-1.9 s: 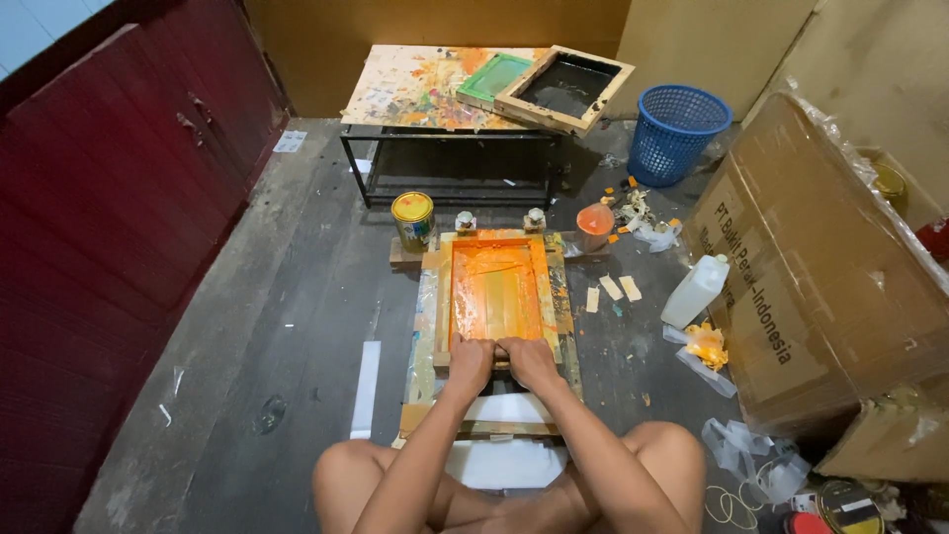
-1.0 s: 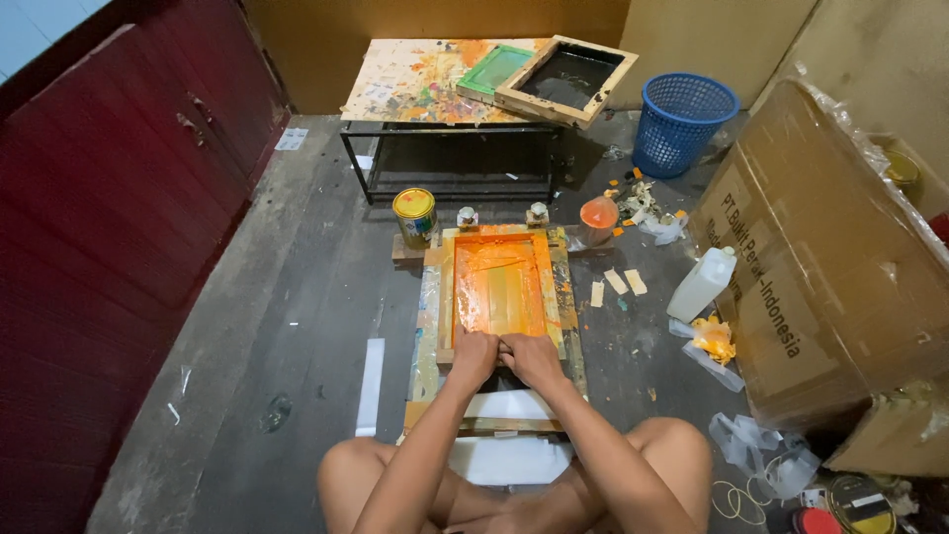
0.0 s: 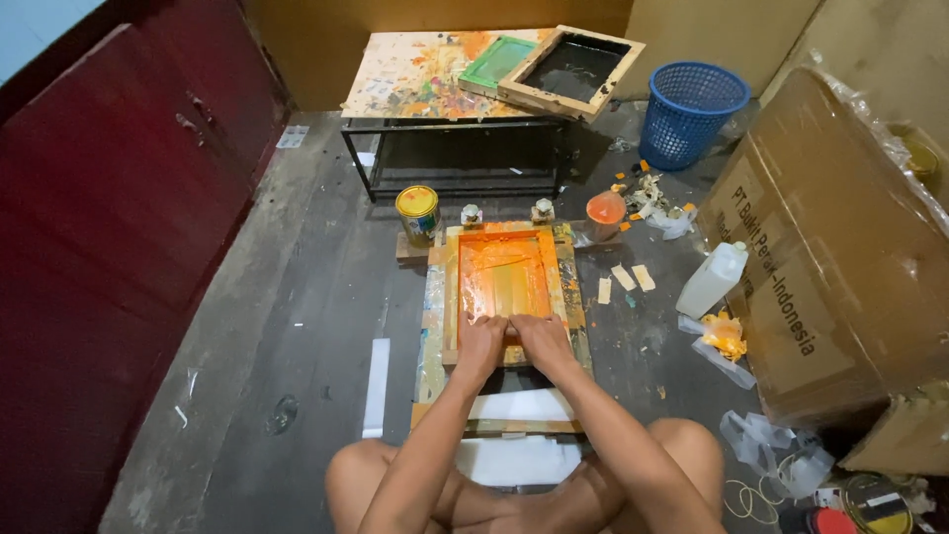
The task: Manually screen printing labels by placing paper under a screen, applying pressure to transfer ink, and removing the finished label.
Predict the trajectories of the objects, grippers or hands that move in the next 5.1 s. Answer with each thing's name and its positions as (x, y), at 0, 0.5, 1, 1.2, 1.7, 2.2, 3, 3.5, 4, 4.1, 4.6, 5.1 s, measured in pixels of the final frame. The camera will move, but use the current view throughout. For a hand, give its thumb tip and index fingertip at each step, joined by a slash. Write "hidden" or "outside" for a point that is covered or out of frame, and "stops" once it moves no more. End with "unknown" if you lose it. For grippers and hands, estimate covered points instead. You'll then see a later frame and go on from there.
small wooden squeegee: (510, 326) (501, 277) (498, 255) (500, 256) (504, 296) (511, 341) (512, 343) (511, 343) (512, 341) (513, 341) (519, 340) (511, 331)
left hand: (501, 331)/(504, 329) (492, 285)/(498, 276) (489, 255)/(496, 256) (489, 253)/(496, 258) (495, 297)/(501, 298) (500, 342)/(505, 349) (499, 343)/(504, 348) (500, 344)/(504, 349) (500, 342)/(503, 345) (500, 342)/(503, 344) (503, 337)/(509, 342) (501, 346)/(506, 334)
right hand: (525, 337)/(509, 326) (514, 287)/(501, 278) (507, 257)/(497, 255) (509, 258)/(499, 257) (513, 298)/(503, 296) (518, 338)/(510, 346) (522, 344)/(513, 352) (516, 353)/(515, 352) (517, 351)/(519, 350) (517, 350)/(519, 350) (524, 352)/(516, 346) (522, 338)/(511, 331)

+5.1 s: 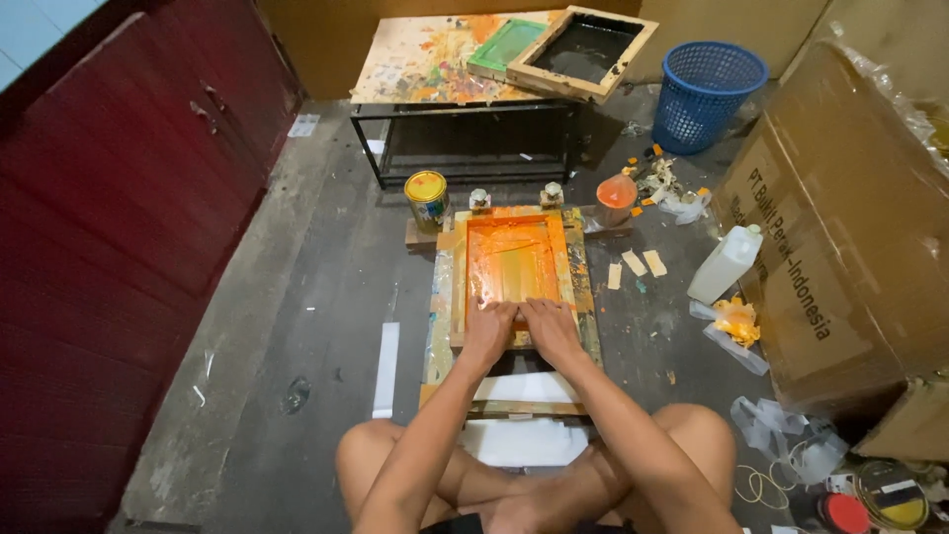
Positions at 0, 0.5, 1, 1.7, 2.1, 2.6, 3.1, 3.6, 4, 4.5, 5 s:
small wooden squeegee: (519, 311) (511, 275) (505, 236) (506, 274) (513, 315) (514, 323) (515, 321) (516, 321) (516, 320) (519, 320) (525, 318)
left hand: (509, 326)/(514, 314) (502, 280)/(508, 275) (496, 238)/(499, 237) (495, 272)/(502, 277) (501, 318)/(507, 322) (499, 326)/(505, 329) (502, 322)/(505, 326) (503, 322)/(508, 327) (504, 321)/(508, 326) (504, 323)/(507, 326) (508, 317)/(511, 319)
right hand: (530, 318)/(519, 311) (522, 285)/(511, 272) (514, 243)/(502, 234) (520, 279)/(504, 273) (528, 329)/(514, 313) (525, 340)/(515, 329) (523, 335)/(521, 332) (520, 333)/(519, 327) stops

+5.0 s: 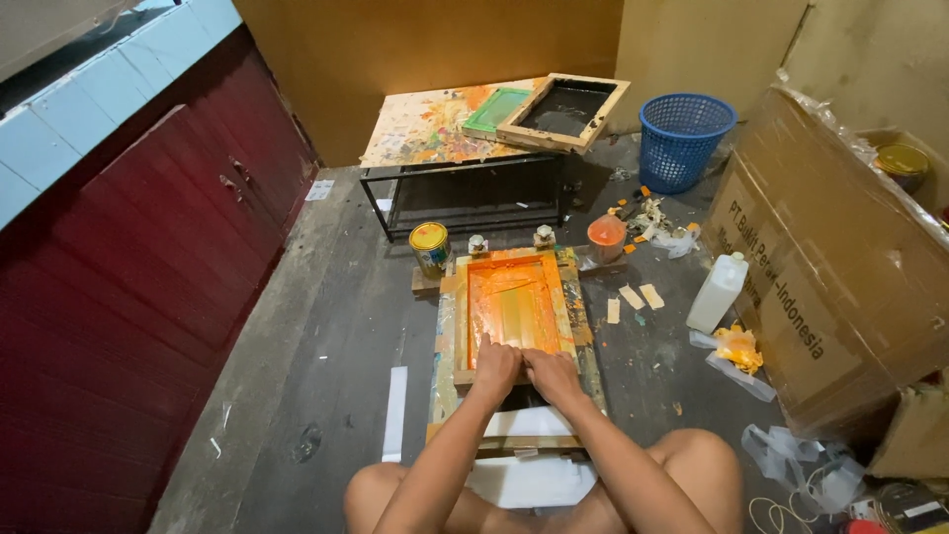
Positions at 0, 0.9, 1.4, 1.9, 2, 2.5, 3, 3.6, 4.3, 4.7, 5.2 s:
small wooden squeegee: (523, 357) (517, 357) (505, 315) (500, 286) (501, 285) (501, 297) (509, 347) (515, 371) stops
left hand: (507, 357)/(510, 359) (507, 361)/(510, 360) (499, 322)/(501, 315) (492, 288)/(494, 283) (494, 288)/(496, 283) (493, 297)/(497, 295) (498, 349)/(503, 350) (502, 373)/(509, 378) (504, 373)/(510, 373) (502, 375)/(509, 373) (500, 385)/(498, 346)
right hand: (526, 371)/(521, 363) (532, 367)/(516, 357) (522, 322)/(505, 313) (511, 288)/(497, 282) (510, 287)/(498, 281) (515, 299)/(500, 294) (526, 354)/(510, 345) (530, 379)/(513, 371) (521, 379)/(519, 372) (518, 382)/(520, 370) (513, 385)/(521, 375)

